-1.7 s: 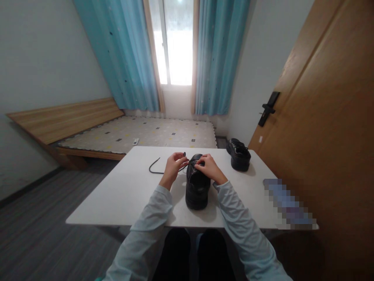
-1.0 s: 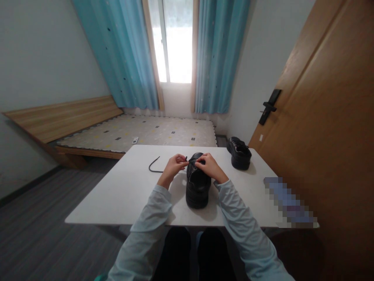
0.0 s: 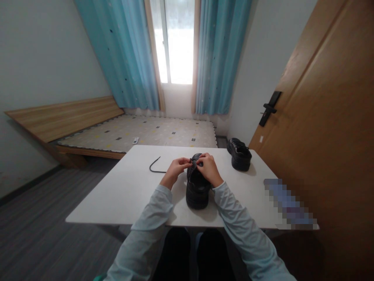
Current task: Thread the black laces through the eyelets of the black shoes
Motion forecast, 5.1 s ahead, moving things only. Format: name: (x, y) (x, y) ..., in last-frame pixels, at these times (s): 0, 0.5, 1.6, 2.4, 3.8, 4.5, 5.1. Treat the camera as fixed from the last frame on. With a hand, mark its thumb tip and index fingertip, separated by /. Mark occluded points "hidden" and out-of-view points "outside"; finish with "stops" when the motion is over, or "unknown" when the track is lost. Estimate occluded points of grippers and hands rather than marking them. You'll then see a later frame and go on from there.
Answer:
black shoelace: (193, 162) (193, 154) (207, 159) (208, 161) stops
left hand: (192, 165)/(192, 163) (187, 156)/(187, 157) (195, 161)/(193, 155) (198, 168)/(201, 161) (205, 172)/(208, 169) (204, 171)/(207, 168) (203, 167)/(206, 164)
right hand: (196, 165)/(195, 165) (208, 158)/(209, 159) (237, 144)/(238, 145) (234, 139)/(236, 141) (211, 165)/(211, 165) (210, 165)/(208, 167) (209, 166)/(207, 162)

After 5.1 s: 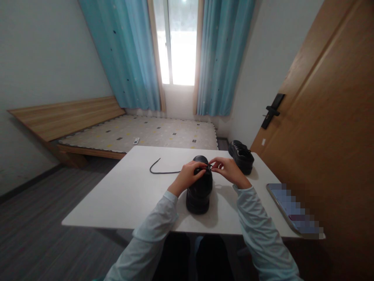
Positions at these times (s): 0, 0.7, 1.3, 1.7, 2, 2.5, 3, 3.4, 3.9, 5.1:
black shoelace: (208, 167) (208, 167) (199, 161) (197, 161) (192, 164) (191, 168) (193, 170) (194, 171) (195, 170) (196, 166)
left hand: (205, 171)/(207, 167) (207, 170)/(207, 170) (194, 154)/(191, 157) (183, 149)/(181, 153) (186, 155)/(183, 157) (191, 169)/(190, 169) (194, 171)/(192, 169) (195, 169)/(193, 170) (195, 168)/(194, 167) (186, 160)/(185, 160)
right hand: (211, 169)/(208, 166) (212, 170)/(208, 167) (206, 173)/(208, 169) (207, 172)/(209, 169) (208, 171)/(205, 166) (196, 169)/(199, 171) (197, 170)/(198, 171) (196, 170)/(196, 171) (197, 171)/(197, 172) (207, 180)/(213, 181)

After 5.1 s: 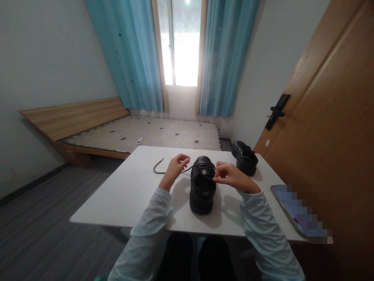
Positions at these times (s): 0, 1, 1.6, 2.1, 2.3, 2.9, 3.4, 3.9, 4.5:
black shoelace: (200, 166) (194, 167) (193, 167) (194, 165) (205, 161) (215, 155) (214, 160) (214, 163) (213, 166)
left hand: (190, 160)/(189, 160) (165, 167)/(164, 167) (164, 164)/(164, 165) (189, 150)/(191, 151) (203, 153)/(205, 154) (217, 167)/(221, 166) (213, 173)/(215, 171) (212, 174)/(214, 171) (211, 170)/(214, 165)
right hand: (212, 180)/(217, 182) (213, 173)/(214, 175) (218, 162)/(217, 164) (217, 159)/(215, 160) (216, 159)/(214, 158) (222, 156)/(223, 157) (218, 164)/(220, 164) (216, 168)/(217, 168) (214, 168)/(216, 171)

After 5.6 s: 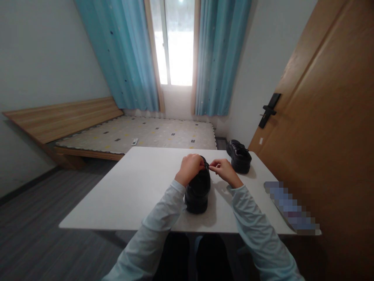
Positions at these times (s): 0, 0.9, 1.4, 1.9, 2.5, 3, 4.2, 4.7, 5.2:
black shoelace: (206, 165) (205, 164) (200, 162) (197, 162) (198, 164) (197, 163) (189, 165) (191, 167) (192, 167)
left hand: (203, 167)/(203, 167) (201, 164)/(200, 166) (191, 159)/(190, 162) (176, 150)/(177, 154) (178, 149)/(178, 155) (178, 147)/(177, 151) (185, 159)/(184, 158) (190, 168)/(191, 167) (191, 168)/(191, 168)
right hand: (209, 167)/(210, 169) (208, 168)/(209, 167) (210, 163)/(213, 164) (211, 163)/(213, 161) (210, 161)/(211, 163) (213, 163)/(213, 164) (201, 163)/(199, 166) (194, 167)/(194, 168) (195, 170)/(195, 169)

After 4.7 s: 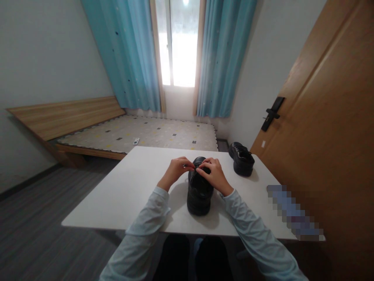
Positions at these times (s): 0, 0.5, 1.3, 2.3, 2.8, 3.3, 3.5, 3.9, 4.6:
black shoelace: (195, 168) (196, 168) (198, 168) (197, 169) (197, 169) (197, 168) (199, 167) (203, 164) (212, 165)
right hand: (198, 169)/(198, 169) (199, 171)/(199, 170) (201, 165)/(198, 170) (201, 169)/(199, 169) (201, 170)/(199, 169) (201, 168)/(200, 169) (204, 166)/(204, 168) (213, 161)/(213, 164) (231, 155)/(232, 158)

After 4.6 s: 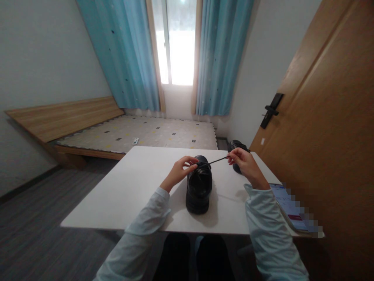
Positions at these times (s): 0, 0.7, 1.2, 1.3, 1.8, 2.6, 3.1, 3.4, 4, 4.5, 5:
left hand: (197, 166)/(198, 163) (201, 179)/(201, 166) (202, 177)/(202, 167) (202, 176)/(201, 166) (201, 169)/(202, 167) (205, 173)/(205, 169) (206, 173)/(207, 169) (206, 174)/(206, 172) (204, 172)/(204, 171) (201, 174)/(201, 174) (200, 173)/(199, 174)
right hand: (229, 153)/(230, 157) (223, 160)/(227, 162) (216, 170)/(215, 169) (215, 170)/(214, 170) (215, 171)/(212, 170) (208, 176)/(210, 169) (209, 175)/(210, 169) (209, 175)/(210, 169) (209, 177)/(209, 160) (208, 177)/(211, 168) (209, 177)/(208, 167)

